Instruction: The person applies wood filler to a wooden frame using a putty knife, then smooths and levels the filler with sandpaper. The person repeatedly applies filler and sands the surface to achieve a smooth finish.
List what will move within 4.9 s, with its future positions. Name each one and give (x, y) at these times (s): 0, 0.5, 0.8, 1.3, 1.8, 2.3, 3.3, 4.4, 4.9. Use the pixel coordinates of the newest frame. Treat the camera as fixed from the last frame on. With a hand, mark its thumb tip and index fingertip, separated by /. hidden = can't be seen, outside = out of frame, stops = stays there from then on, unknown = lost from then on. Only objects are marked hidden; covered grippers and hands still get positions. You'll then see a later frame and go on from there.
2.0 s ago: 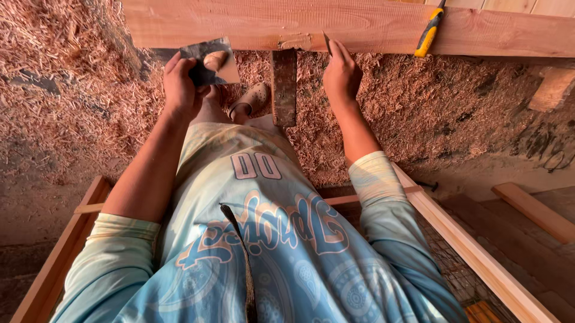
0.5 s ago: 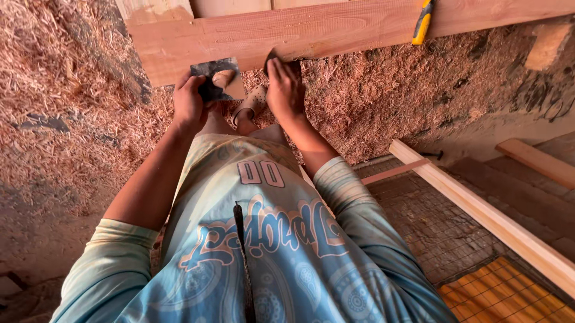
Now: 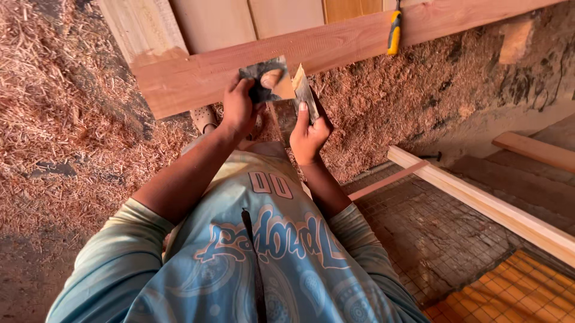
metal plate with a blob of wood filler: (267, 81) (298, 68) (286, 38) (230, 47) (218, 42) (216, 42) (223, 45) (215, 58) (269, 97)
flat metal putty scraper: (304, 92) (333, 94) (317, 97) (280, 99) (283, 91) (275, 84) (286, 99) (255, 96) (302, 125)
left hand: (251, 78)/(255, 70) (285, 55)/(292, 50) (272, 31)/(276, 32) (217, 34)/(224, 35) (205, 27)/(212, 28) (203, 27)/(211, 28) (209, 30)/(217, 32) (198, 46)/(205, 48) (256, 90)/(260, 90)
right hand: (304, 104)/(302, 112) (349, 98)/(337, 88) (323, 105)/(321, 99) (277, 103)/(273, 102) (281, 91)/(285, 88) (269, 85)/(280, 83) (286, 99)/(282, 101) (250, 94)/(245, 101) (295, 134)/(294, 132)

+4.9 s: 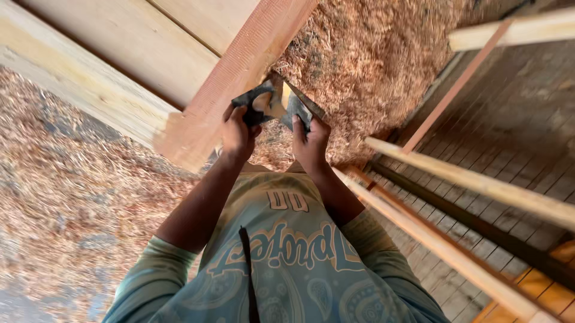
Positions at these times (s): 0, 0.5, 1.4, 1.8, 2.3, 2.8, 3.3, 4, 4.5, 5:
metal plate with a blob of wood filler: (258, 103) (341, 90) (275, 109) (352, 128) (382, 104) (375, 111) (347, 90) (360, 115) (370, 125) (363, 125)
flat metal putty scraper: (298, 108) (388, 89) (287, 19) (257, 84) (255, 51) (267, 34) (313, 44) (266, 69) (258, 106) (255, 94)
left hand: (243, 106)/(246, 103) (327, 96)/(328, 92) (278, 124)/(282, 119) (362, 132)/(360, 132) (393, 106)/(390, 107) (386, 114)/(382, 114) (355, 98)/(350, 98) (367, 121)/(367, 120) (377, 126)/(379, 123) (368, 128)/(366, 128)
right hand: (297, 120)/(296, 118) (394, 100)/(391, 88) (287, 16)/(276, 12) (249, 67)/(255, 87) (256, 35)/(259, 63) (272, 17)/(272, 46) (316, 32)/(308, 48) (264, 66)/(263, 72) (259, 108)/(253, 104) (250, 95)/(249, 94)

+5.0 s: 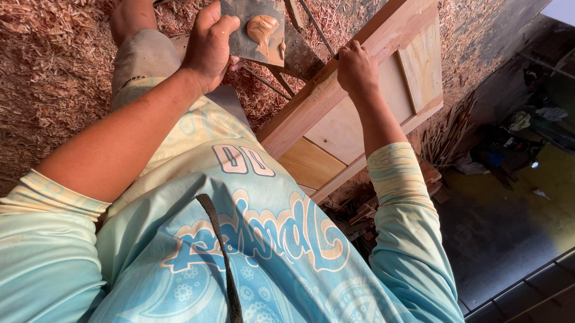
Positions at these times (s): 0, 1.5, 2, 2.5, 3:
metal plate with a blob of wood filler: (253, 31) (248, 45) (254, 47) (281, 59) (334, 85)
flat metal putty scraper: (338, 56) (306, 104) (314, 96) (353, 93) (319, 132)
left hand: (236, 19)/(241, 20) (232, 34)/(241, 33) (238, 36)/(246, 35) (270, 46)/(277, 47) (324, 74)/(330, 75)
right hand: (348, 59)/(344, 57) (279, 119)/(282, 119) (320, 111)/(314, 96) (351, 101)/(355, 88) (321, 141)/(334, 124)

